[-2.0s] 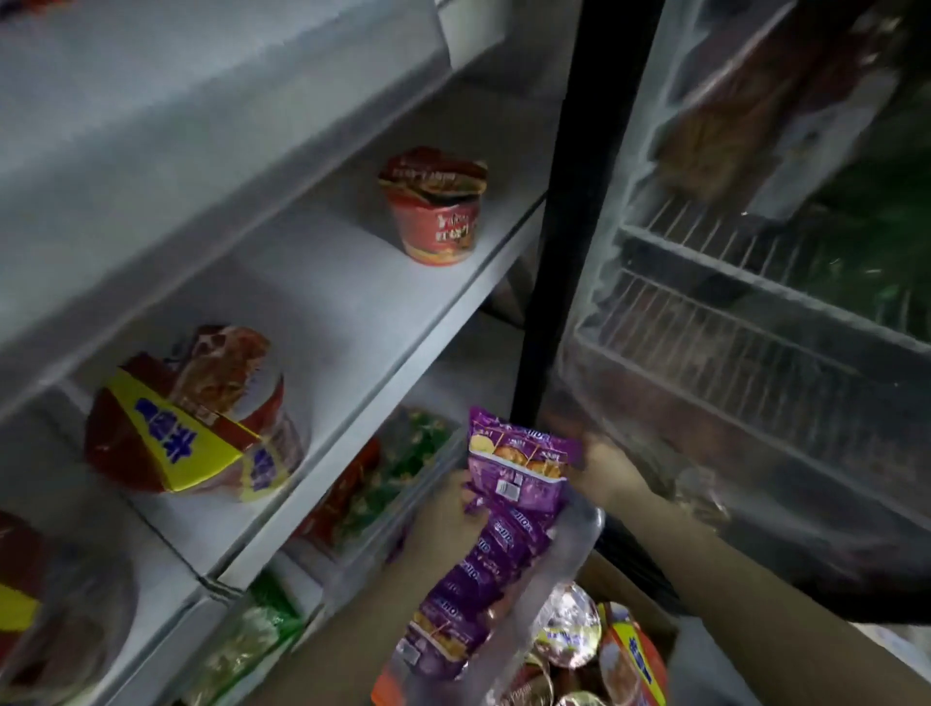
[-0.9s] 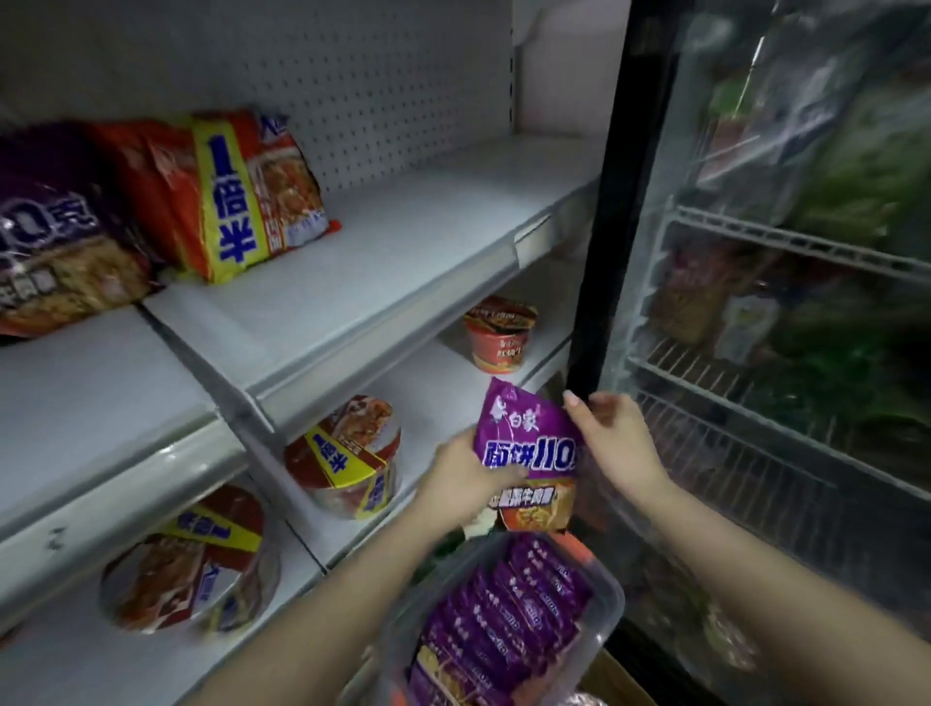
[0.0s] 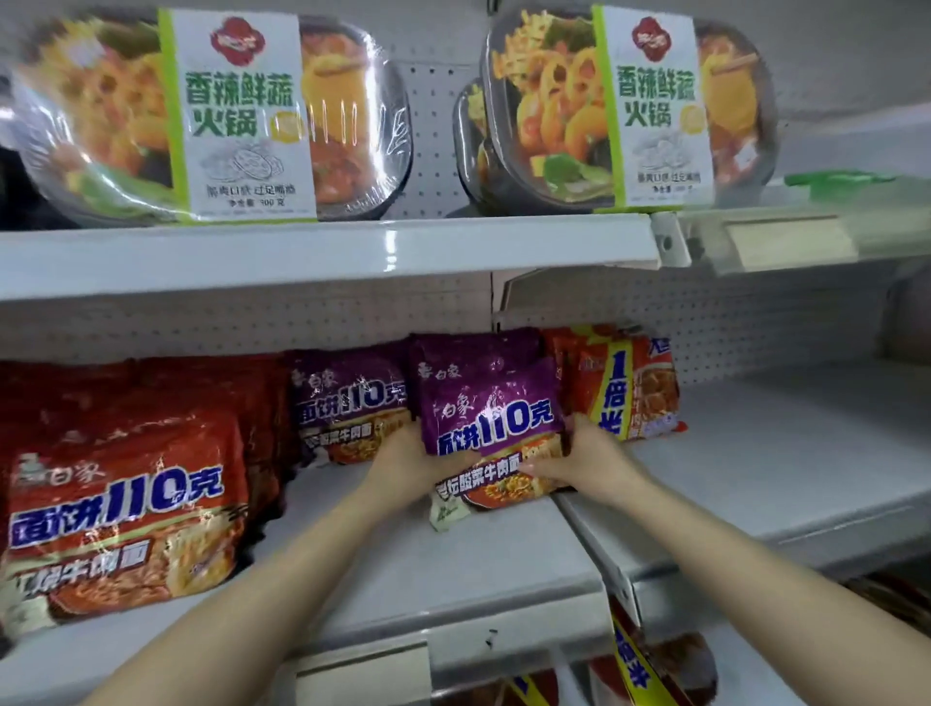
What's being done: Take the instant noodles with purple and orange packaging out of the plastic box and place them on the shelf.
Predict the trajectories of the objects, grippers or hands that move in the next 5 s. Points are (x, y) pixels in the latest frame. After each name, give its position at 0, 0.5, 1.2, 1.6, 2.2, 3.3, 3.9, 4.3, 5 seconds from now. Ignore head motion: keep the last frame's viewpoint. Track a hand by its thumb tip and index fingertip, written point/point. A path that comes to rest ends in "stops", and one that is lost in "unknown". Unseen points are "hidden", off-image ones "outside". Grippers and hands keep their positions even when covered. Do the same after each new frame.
purple instant noodle packet: (492, 440) (481, 405) (473, 396) (473, 396) (473, 396) (473, 396) (473, 396) (473, 396) hidden
purple instant noodle packet: outside outside outside outside outside outside (603, 441) (485, 441) (484, 418)
left hand: (484, 455)/(469, 427) (471, 418)/(424, 393) (667, 369)/(602, 318) outside outside outside (612, 543)/(602, 489) (473, 486)/(459, 444) (467, 461)/(446, 429)
right hand: (513, 469)/(544, 433) (500, 429)/(552, 409) (713, 438)/(752, 417) outside outside outside (704, 517)/(705, 505) (518, 493)/(531, 473) (522, 453)/(549, 453)

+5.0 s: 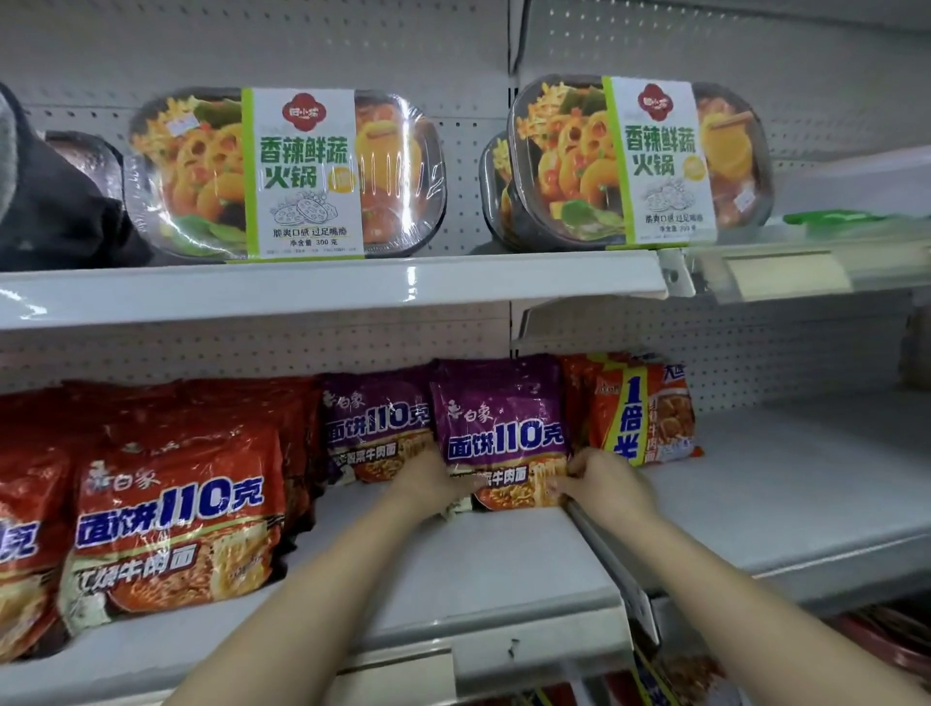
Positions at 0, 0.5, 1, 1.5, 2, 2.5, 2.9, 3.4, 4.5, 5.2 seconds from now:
purple instant noodle packet: (502, 444) (462, 414) (462, 414) (462, 414) (462, 414) (462, 414) (462, 414) (462, 414) hidden hidden
purple instant noodle packet: outside outside outside outside outside outside outside (548, 461) (510, 448) (487, 440)
left hand: (489, 482)/(468, 450) (583, 447)/(531, 406) outside outside outside outside outside (539, 487)/(521, 470) (509, 457)/(410, 403) outside
right hand: (542, 475)/(568, 476) (691, 507)/(696, 488) outside outside outside outside outside (574, 522)/(600, 496) (574, 484)/(615, 476) outside

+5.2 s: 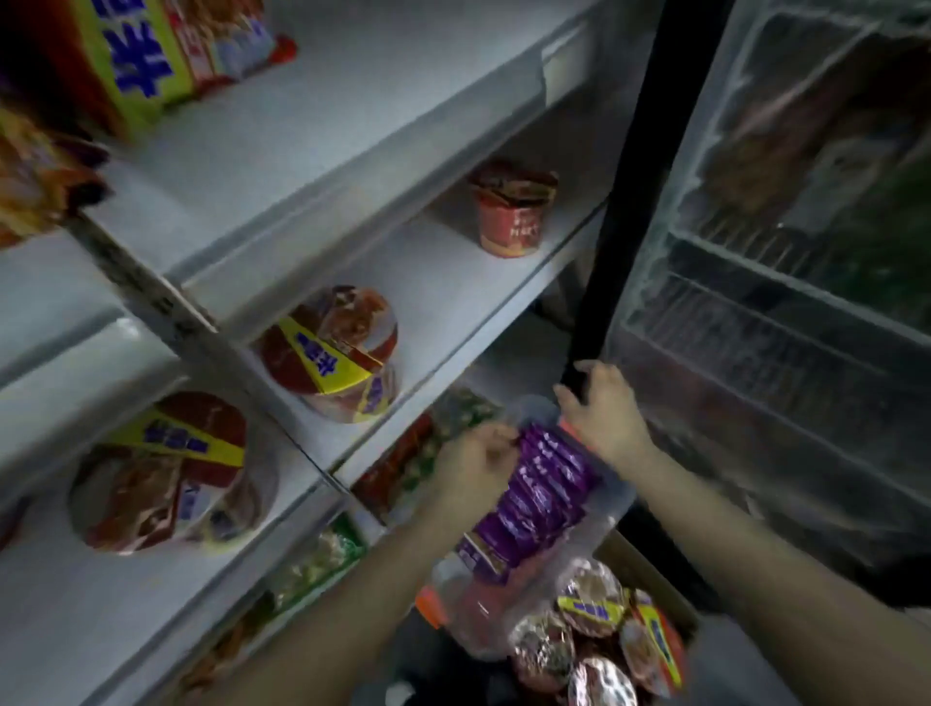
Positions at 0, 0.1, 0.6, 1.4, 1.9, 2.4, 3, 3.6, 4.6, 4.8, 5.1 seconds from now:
purple instant noodle packet: (484, 553) (484, 553) (475, 526) (472, 506) (346, 284) outside outside outside stops
purple instant noodle packet: hidden hidden hidden hidden (468, 654) hidden hidden hidden (492, 532) (489, 536) (490, 549)
left hand: (508, 444)/(514, 435) (507, 484)/(508, 488) (510, 537)/(502, 560) (430, 485)/(428, 476) outside/(185, 169) outside outside (38, 162)/outside (517, 566)/(508, 551) (511, 588)/(499, 567) (522, 597)/(503, 571)
right hand: (560, 388)/(581, 369) (553, 455)/(565, 442) (518, 557)/(520, 551) (509, 510)/(498, 462) (404, 287)/(389, 237) outside outside (278, 174)/(300, 84) (521, 538)/(531, 539) (526, 552)/(526, 549) (493, 548)/(502, 553)

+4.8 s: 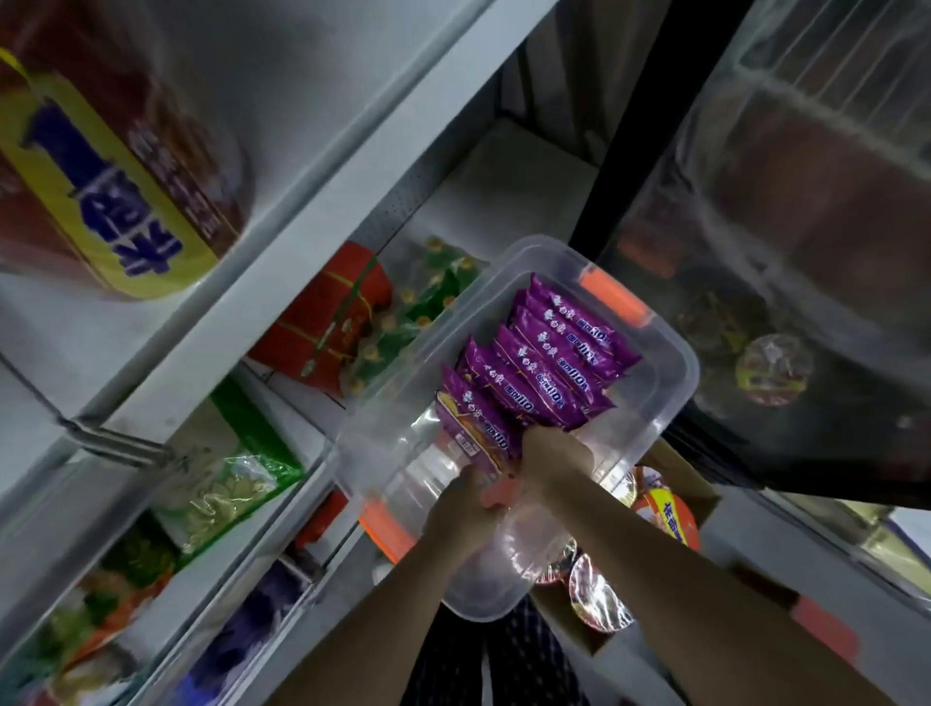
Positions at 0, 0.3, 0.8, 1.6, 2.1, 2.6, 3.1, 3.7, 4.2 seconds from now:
purple instant noodle packet: (474, 429) (476, 450) (438, 412) hidden hidden hidden hidden hidden hidden
left hand: (506, 506)/(489, 477) (523, 528)/(496, 487) (405, 489)/(372, 426) unknown
right hand: (526, 460)/(526, 455) (481, 466)/(494, 470) (461, 319)/(491, 297) unknown

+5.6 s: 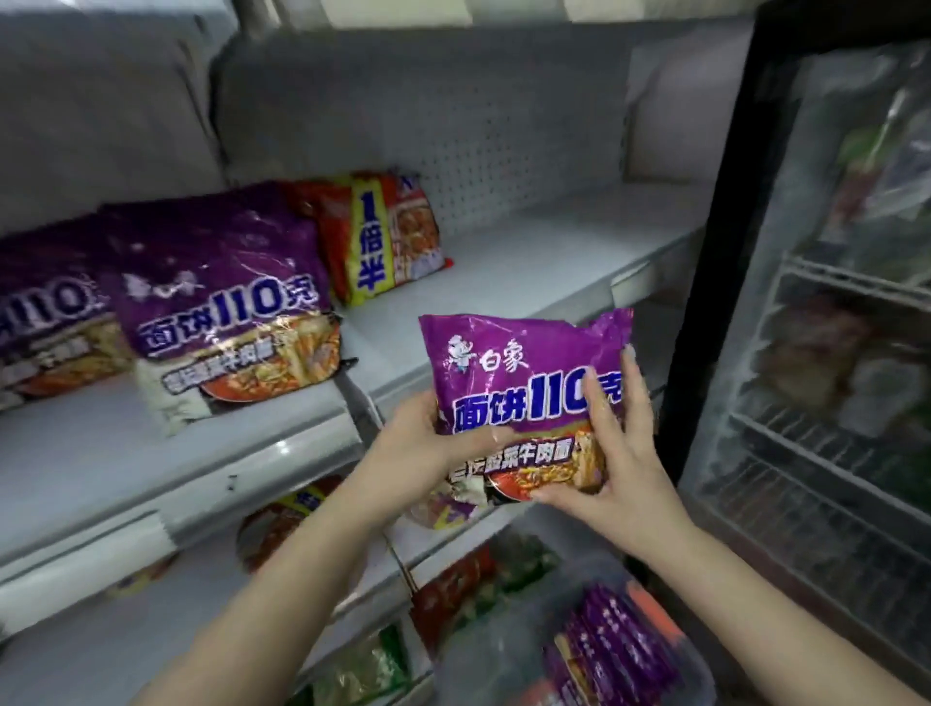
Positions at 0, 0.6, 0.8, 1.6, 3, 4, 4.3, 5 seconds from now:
purple instant noodle packet: (527, 408) outside outside outside hidden hidden hidden outside
purple instant noodle packet: (570, 670) (570, 670) (570, 670) (570, 670) (570, 670) (550, 656) (525, 609) (372, 446)
left hand: (514, 435)/(503, 400) outside outside (8, 359)/outside (552, 657)/(557, 657) (555, 700)/(540, 660) (519, 622)/(520, 598) (359, 489)/(346, 414)
right hand: (531, 489)/(588, 364) outside outside (48, 385)/(7, 265) (615, 639)/(631, 652) (544, 650)/(544, 657) (532, 577)/(539, 581) (413, 501)/(449, 359)

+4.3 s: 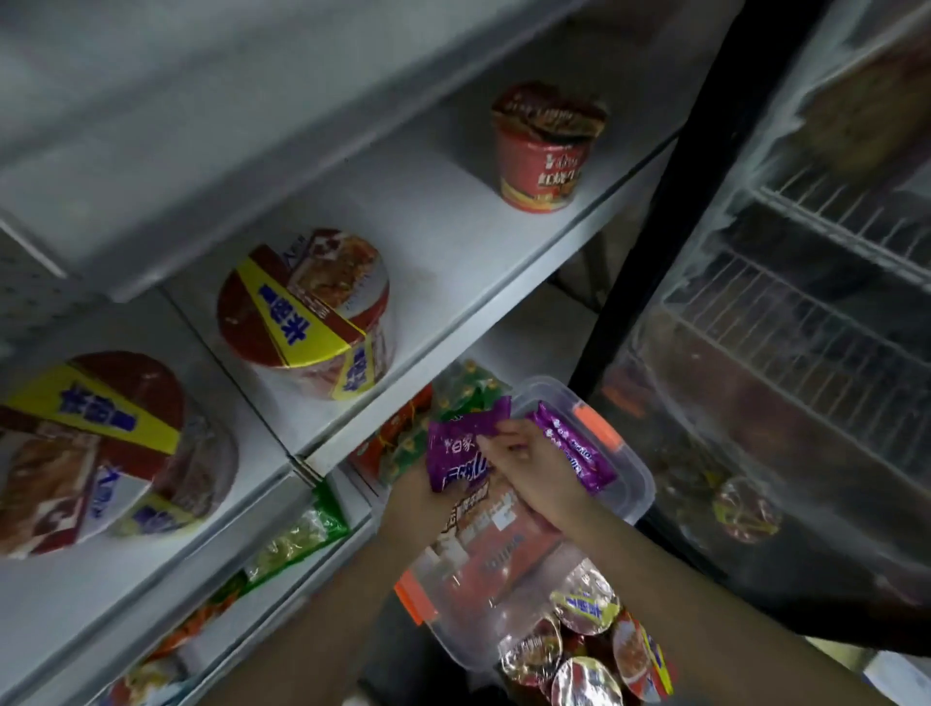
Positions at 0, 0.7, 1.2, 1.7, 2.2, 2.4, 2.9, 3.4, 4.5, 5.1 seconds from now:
purple instant noodle packet: (539, 481) (539, 481) (539, 481) (539, 481) (539, 481) (539, 481) (539, 481) (539, 481) (527, 448) (258, 279)

